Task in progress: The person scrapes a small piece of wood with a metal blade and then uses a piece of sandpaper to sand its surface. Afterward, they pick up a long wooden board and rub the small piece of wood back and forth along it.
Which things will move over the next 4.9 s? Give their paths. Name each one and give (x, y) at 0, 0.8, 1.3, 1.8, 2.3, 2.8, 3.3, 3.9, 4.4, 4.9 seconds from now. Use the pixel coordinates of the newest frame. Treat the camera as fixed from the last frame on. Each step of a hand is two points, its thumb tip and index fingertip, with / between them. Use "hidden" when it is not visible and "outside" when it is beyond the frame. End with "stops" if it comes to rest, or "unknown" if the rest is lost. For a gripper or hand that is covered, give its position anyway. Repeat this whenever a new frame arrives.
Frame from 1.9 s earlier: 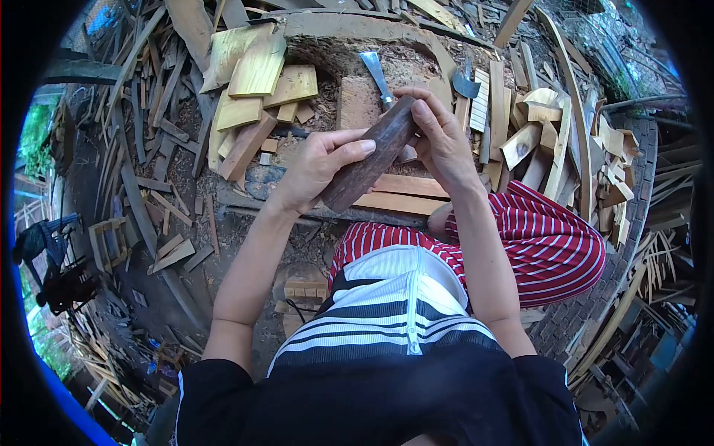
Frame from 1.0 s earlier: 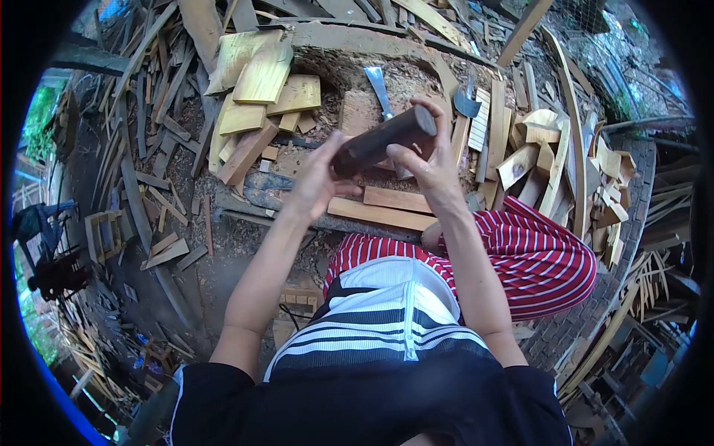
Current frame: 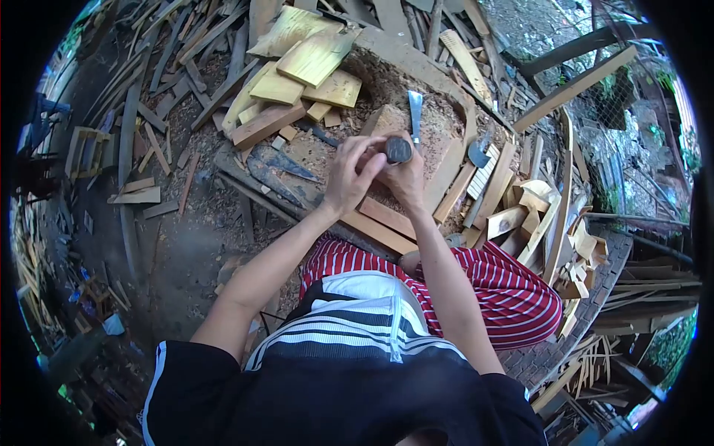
dark brown rounded piece of wood: (395, 151) (389, 181) (377, 153) (371, 172) (375, 160) (376, 160) (378, 160) (376, 159) (378, 158) (381, 156)
metal chisel blade with wooden handle: (416, 136) (416, 136) (416, 136) (416, 145) (423, 194) (399, 223) (393, 224) (396, 200) (398, 204) (401, 204)
left hand: (379, 157)/(377, 137) (372, 168)/(386, 172) (372, 170)/(365, 136) (358, 158)/(381, 171) (369, 148)/(382, 160) (375, 146)/(382, 138) (376, 146)/(380, 136) (373, 146)/(380, 138) (374, 141)/(387, 163) (374, 137)/(386, 135)
right hand: (372, 153)/(384, 142) (375, 200)/(392, 177) (410, 165)/(414, 147) (411, 127)/(416, 121) (416, 166)/(426, 140) (398, 187)/(402, 162) (389, 189)/(401, 159) (386, 184)/(403, 155) (403, 178)/(391, 175) (394, 178)/(407, 151)

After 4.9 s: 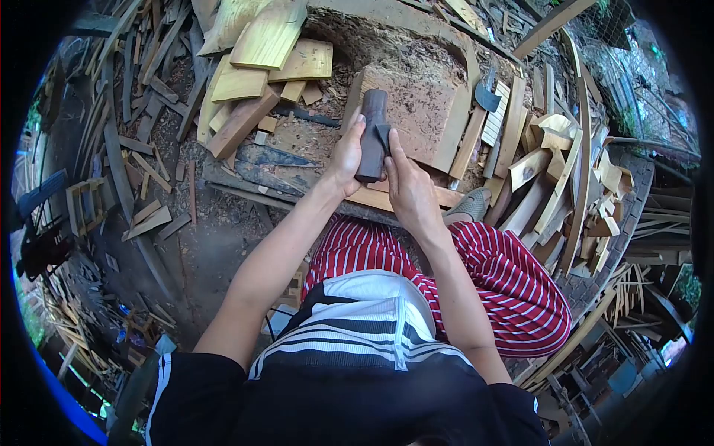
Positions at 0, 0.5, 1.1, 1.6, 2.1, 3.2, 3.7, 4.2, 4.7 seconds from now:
metal chisel blade with wooden handle: (406, 190) (404, 177) (404, 181) (405, 177) (399, 199) (401, 184) (405, 164) (402, 186) (402, 184)
left hand: (357, 116)/(372, 107) (361, 118)/(366, 101) (364, 116)/(373, 100) (365, 116)/(377, 104) (363, 123)/(372, 109) (371, 115)/(378, 99) (374, 120)/(375, 101) (369, 129)/(371, 110) (376, 118)/(377, 97)
right hand: (392, 163)/(401, 127) (391, 155)/(398, 128) (394, 145)/(400, 111) (392, 136)/(402, 105) (390, 162)/(396, 128) (391, 142)/(401, 112) (390, 133)/(406, 105) (393, 150)/(404, 125) (392, 146)/(404, 119)

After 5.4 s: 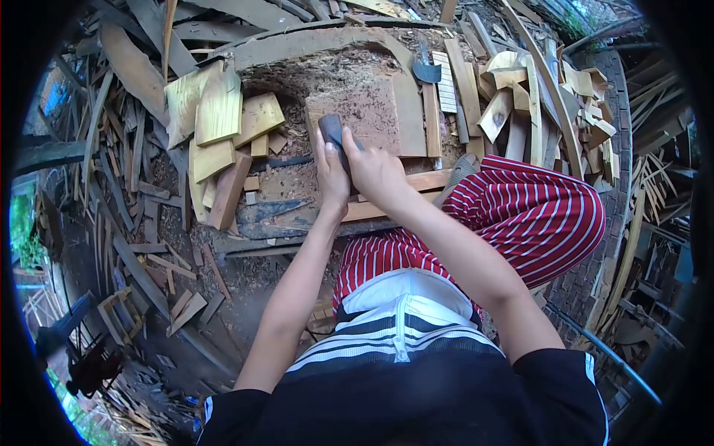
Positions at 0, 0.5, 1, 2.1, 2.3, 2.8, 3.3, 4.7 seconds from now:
metal chisel blade with wooden handle: (377, 184) (373, 172) (372, 165) (382, 180) (384, 197) (378, 175) (383, 169) (391, 180)
left hand: (325, 145)/(321, 128) (323, 139)/(324, 119) (325, 141)/(328, 125) (320, 143)/(345, 139) (315, 146)/(331, 133) (317, 140)/(330, 124) (324, 149)/(349, 142) (321, 139)/(351, 150)
right hand: (351, 155)/(347, 126) (348, 144)/(346, 116) (346, 140)/(345, 112) (351, 148)/(343, 122) (353, 167)/(346, 140) (345, 138)/(340, 110) (349, 125)/(354, 103) (362, 143)/(370, 117)

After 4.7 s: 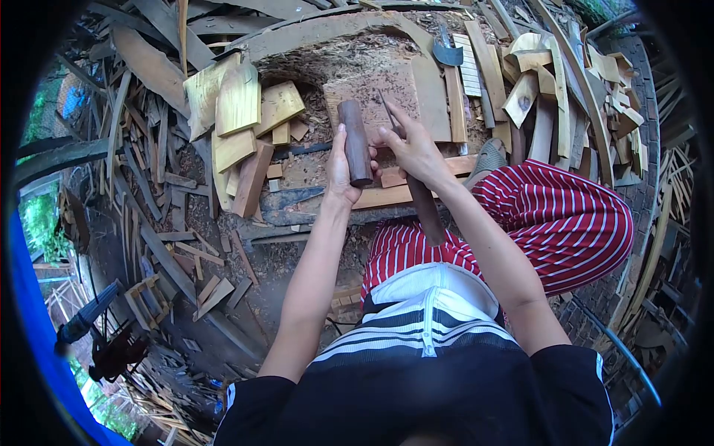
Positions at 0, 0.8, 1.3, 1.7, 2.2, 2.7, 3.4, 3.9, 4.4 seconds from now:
metal chisel blade with wooden handle: (412, 167) (411, 192) (415, 191) (413, 200) (411, 182) (408, 180) stops
right hand: (380, 130)/(388, 103) (385, 166)/(377, 132) (386, 164)/(378, 134) (386, 171)/(376, 139) (383, 160)/(373, 129) (378, 162)/(373, 123) (380, 160)/(373, 123) (380, 161)/(370, 122) (382, 153)/(371, 116)

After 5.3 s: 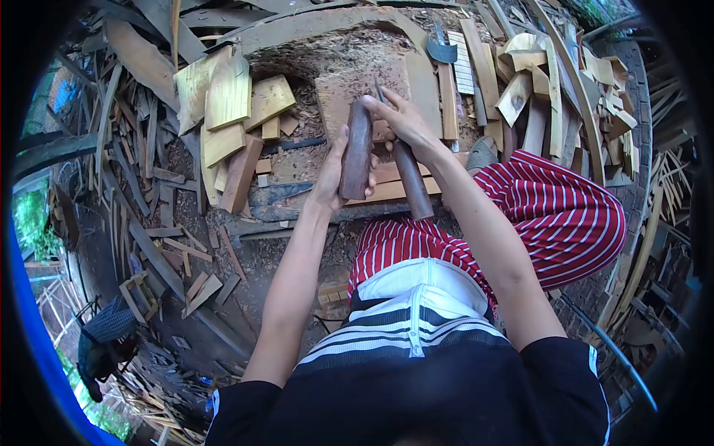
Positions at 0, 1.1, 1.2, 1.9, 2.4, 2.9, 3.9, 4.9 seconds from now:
dark brown rounded piece of wood: (357, 149) (357, 165) (355, 165) (360, 155) (359, 147) (338, 127) (344, 125) (347, 124)
metal chisel blade with wooden handle: (402, 153) (400, 143) (396, 142) (396, 136) (393, 127) (412, 151) (401, 193) (400, 182)
left hand: (339, 127)/(374, 148) (341, 142)/(372, 141) (346, 142)/(375, 143) (361, 138)/(369, 138) (348, 140)/(365, 137) (318, 123)/(346, 125) (332, 121)/(348, 114) (336, 120)/(347, 109)
right hand: (366, 101)/(380, 87) (356, 106)/(353, 83) (351, 109)/(354, 83) (350, 103)/(366, 77) (346, 95)/(361, 65) (379, 114)/(376, 93) (369, 159)/(364, 130) (372, 150)/(367, 119)

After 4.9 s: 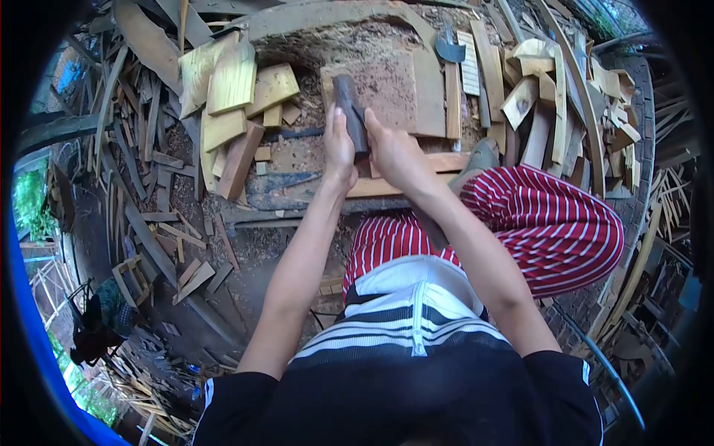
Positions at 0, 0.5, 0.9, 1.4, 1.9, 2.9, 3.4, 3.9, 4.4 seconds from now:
metal chisel blade with wooden handle: (400, 176) (401, 169) (406, 155) (415, 161) (414, 171) (408, 175) (403, 172) (401, 170) (400, 158)
left hand: (339, 110)/(351, 100) (337, 109)/(349, 99) (335, 111)/(357, 112) (298, 104)/(347, 92) (338, 100)/(343, 89) (344, 97)/(344, 79) (339, 99)/(340, 83) (333, 95)/(336, 80) (333, 93)/(338, 81)
right hand: (374, 143)/(370, 111) (373, 150)/(374, 118) (374, 102)/(376, 84) (395, 100)/(403, 97) (382, 131)/(381, 110) (382, 138)/(380, 112) (379, 140)/(373, 107) (377, 140)/(369, 109) (373, 127)/(368, 92)

